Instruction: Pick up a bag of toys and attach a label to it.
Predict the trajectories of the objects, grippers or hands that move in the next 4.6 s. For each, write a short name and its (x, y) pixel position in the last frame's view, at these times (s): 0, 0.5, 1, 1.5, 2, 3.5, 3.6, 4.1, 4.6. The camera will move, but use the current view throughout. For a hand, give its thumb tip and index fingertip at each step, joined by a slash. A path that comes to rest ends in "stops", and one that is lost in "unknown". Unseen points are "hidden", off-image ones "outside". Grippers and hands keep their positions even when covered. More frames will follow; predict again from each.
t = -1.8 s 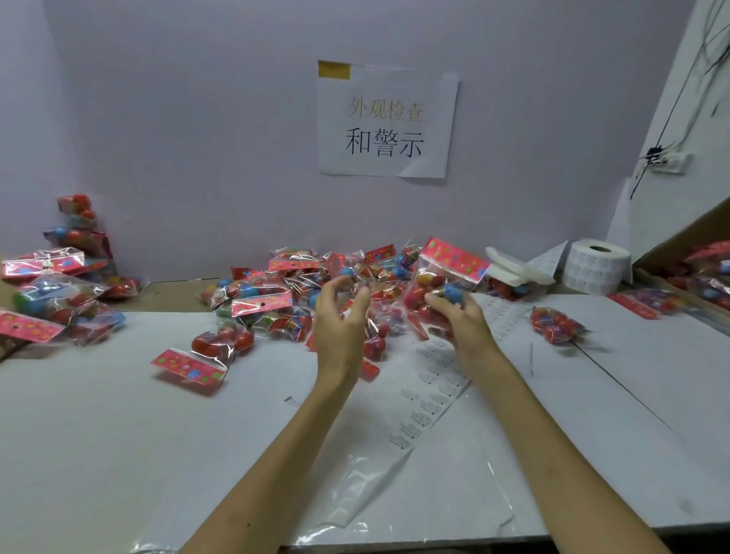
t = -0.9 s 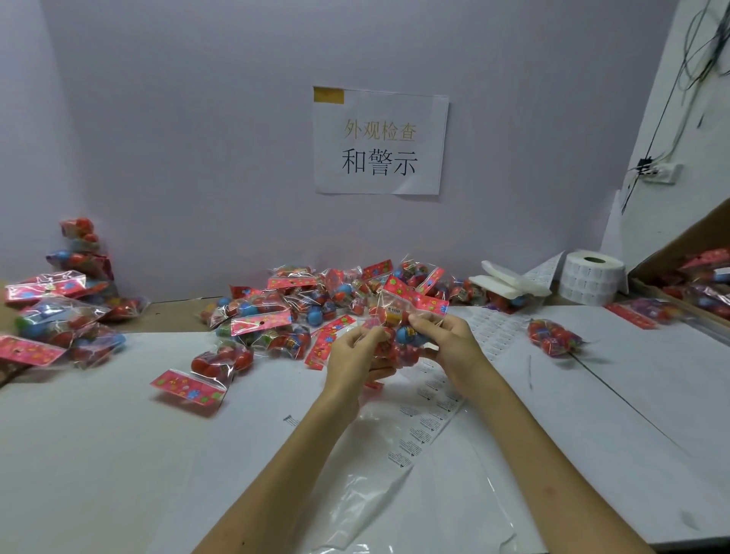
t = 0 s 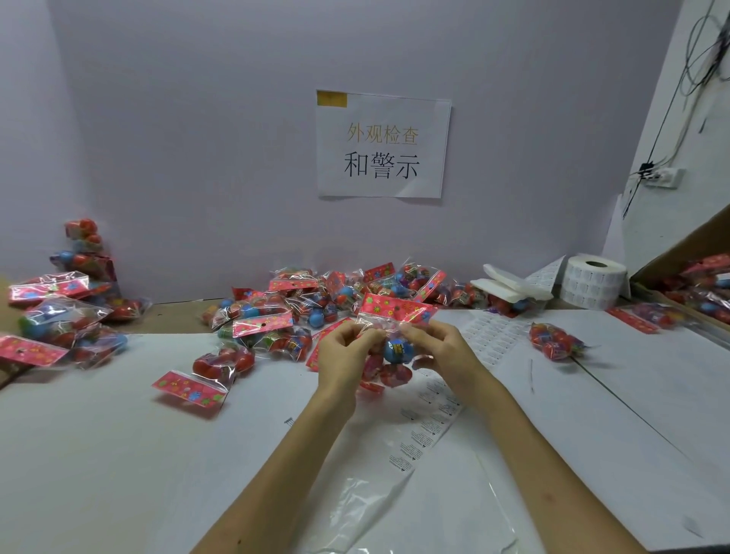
clear toy bag with red header (orange, blue and red toys): (390, 340) (414, 322) (383, 316) (353, 329) stops
long white label backing strip: (413, 424) (413, 424) (413, 424) (418, 412) (404, 406) (400, 416) (405, 431) stops
left hand: (383, 330)/(382, 334) (380, 321)/(363, 320) (414, 399)/(391, 371) (401, 390)/(403, 373) (389, 368)/(387, 339) (391, 358)/(395, 349) (410, 370)/(415, 365) (400, 338)/(403, 341) (395, 340)/(398, 339)
right hand: (399, 326)/(394, 333) (425, 313)/(421, 322) (421, 315)/(414, 305) (406, 355)/(396, 352) (399, 350)/(401, 351) (420, 322)/(402, 338) (426, 316)/(402, 325) (424, 316)/(401, 323) (408, 332)/(400, 328)

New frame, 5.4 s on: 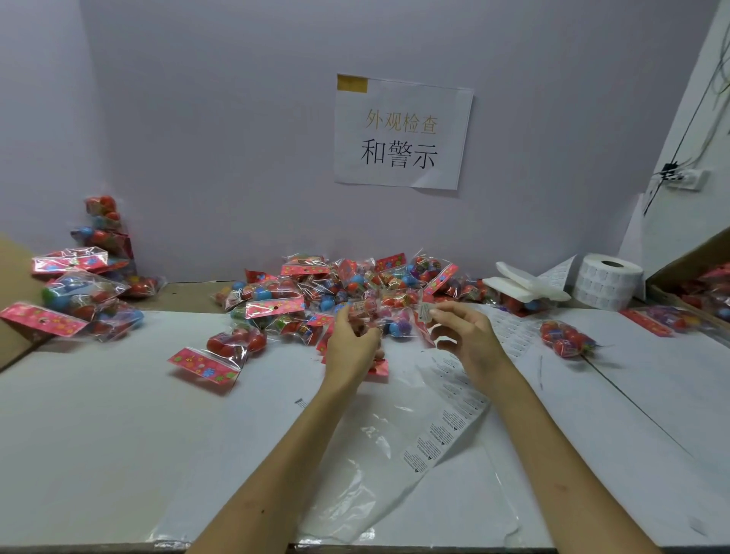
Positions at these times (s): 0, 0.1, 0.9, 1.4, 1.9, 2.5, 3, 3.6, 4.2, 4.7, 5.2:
clear toy bag with red header (orange, blue and red toys): (365, 316) (366, 316) (391, 310) (397, 309) (376, 312) (364, 310) (364, 309) (360, 316) (370, 310) (372, 305) (383, 310)
small white label sticker: (425, 312) (425, 313) (441, 297) (450, 288) (440, 287) (405, 299) (399, 301) (383, 306) (401, 309) (406, 325) (404, 322)
left hand: (373, 328)/(347, 299) (371, 326)/(352, 300) (357, 294)/(365, 295) (374, 285)/(383, 296) (381, 301)/(384, 309) (376, 299)/(380, 306) (377, 300)/(380, 305) (366, 307)/(369, 313) (378, 308)/(378, 314) (395, 314)/(382, 315) (400, 320)/(381, 317)
right hand: (430, 313)/(426, 313) (429, 313)/(425, 316) (421, 310)/(439, 296) (422, 314)/(445, 290) (427, 309)/(438, 289) (429, 306)/(404, 304) (425, 308)/(400, 303) (392, 345)/(390, 299) (421, 315)/(415, 312) (411, 319)/(415, 321) (409, 317)/(418, 305)

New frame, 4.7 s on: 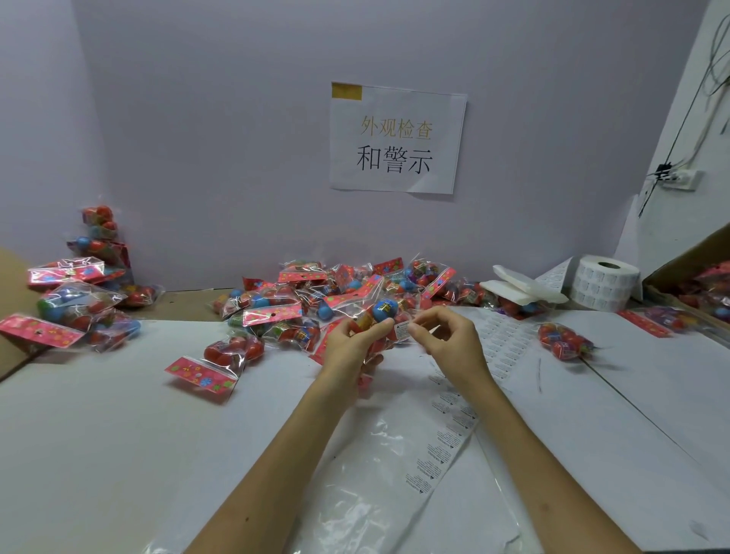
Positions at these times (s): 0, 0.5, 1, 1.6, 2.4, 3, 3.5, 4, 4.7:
clear toy bag with red header (orange, blue and red toys): (367, 312) (379, 316) (384, 317) (379, 318) (384, 317) stops
left hand: (392, 319)/(379, 321) (397, 326)/(379, 322) (401, 330)/(386, 315) (404, 326)/(380, 314) (397, 321)/(379, 311) (395, 315)/(374, 308) (408, 326)/(382, 314) (403, 335)/(381, 318) (398, 330)/(380, 315)
right hand: (408, 324)/(412, 326) (406, 322)/(415, 310) (412, 320)/(406, 325) (402, 331)/(399, 323) (404, 327)/(402, 326) (400, 338)/(401, 322) (404, 328)/(403, 324) (405, 329)/(402, 327) (401, 335)/(404, 316)

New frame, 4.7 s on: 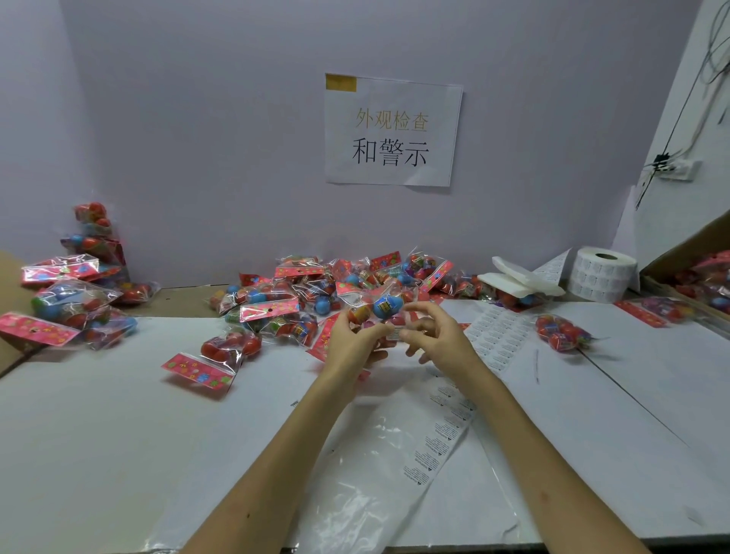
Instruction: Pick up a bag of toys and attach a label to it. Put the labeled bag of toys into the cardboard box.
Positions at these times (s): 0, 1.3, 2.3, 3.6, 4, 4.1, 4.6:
clear toy bag with red header (orange, blue and red toys): (381, 308) (424, 313) (622, 200) hidden hidden hidden hidden
clear toy bag with red header (blue, purple and red toys): hidden hidden (401, 326) (401, 326) (408, 336) (407, 336) (409, 294)
left hand: (395, 323)/(377, 309) (399, 309)/(404, 326) (387, 315)/(395, 328) (385, 336)/(375, 318) (386, 339)/(376, 320) (383, 337)/(377, 318) (388, 315)/(403, 352)
right hand: (399, 329)/(401, 309) (433, 310)/(433, 309) (585, 259)/(578, 251) (397, 354)/(403, 317) (414, 347)/(412, 337) (414, 343)/(413, 340) (419, 311)/(424, 308)

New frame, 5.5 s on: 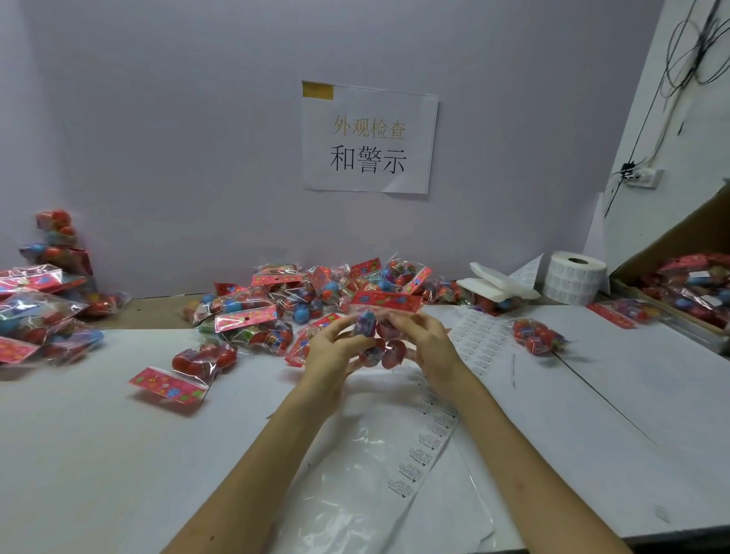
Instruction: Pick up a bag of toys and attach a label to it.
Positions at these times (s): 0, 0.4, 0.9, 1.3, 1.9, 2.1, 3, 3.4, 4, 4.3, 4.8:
long white label backing strip: (400, 432) (400, 432) (400, 432) (400, 432) (400, 432) (400, 432) (400, 432) (400, 424) (378, 397) (381, 409) (376, 386)
clear toy bag with red header (blue, purple and red toys): (382, 331) (384, 330) (378, 338) (378, 345) (371, 345) (375, 345) (400, 335) (386, 335) stops
left hand: (372, 343)/(369, 319) (392, 349)/(372, 327) (381, 358)/(370, 334) (383, 330)/(377, 338) (359, 328)/(368, 333) (366, 327)/(372, 334) (415, 402)/(397, 367) (402, 392)/(405, 369) (373, 347)/(368, 341) (373, 353)/(379, 348) (364, 326)/(363, 326)
right hand: (392, 313)/(382, 317) (390, 318)/(388, 321) (385, 327)/(381, 327) (383, 335)/(381, 332) (373, 330)/(370, 336) (375, 336)/(378, 342) (402, 331)/(424, 312) (412, 321)/(415, 312) (384, 333)/(387, 330) (390, 328)/(390, 332) (385, 335)/(394, 344)

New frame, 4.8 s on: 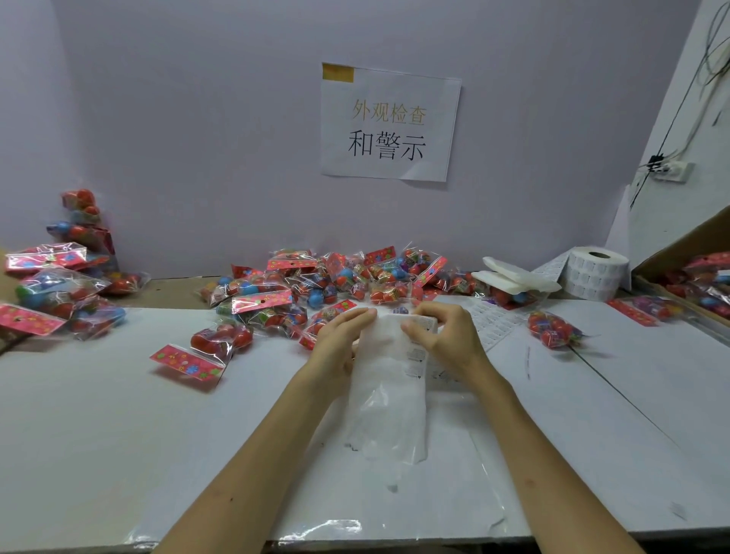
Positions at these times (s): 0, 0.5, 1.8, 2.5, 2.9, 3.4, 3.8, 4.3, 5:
long white label backing strip: (390, 371) (401, 357) (390, 331) (394, 336) (399, 339) (411, 380) (405, 401) stops
small white label sticker: hidden hidden hidden (428, 299) (474, 287) (474, 290) (439, 294) (395, 305) (382, 310)
left hand: (379, 312)/(378, 312) (405, 338)/(406, 338) (385, 329)/(384, 306) (384, 342)/(385, 302) (363, 298)/(336, 289) (425, 353)/(437, 363) (401, 312)/(412, 340) (388, 303)/(405, 313) (371, 303)/(386, 320)
right hand: (400, 322)/(408, 331) (415, 299)/(421, 295) (396, 318)/(406, 319) (427, 308)/(424, 316) (484, 283)/(477, 287) (483, 285)/(477, 290) (445, 291)/(436, 288) (405, 307)/(397, 298) (384, 334)/(387, 311)

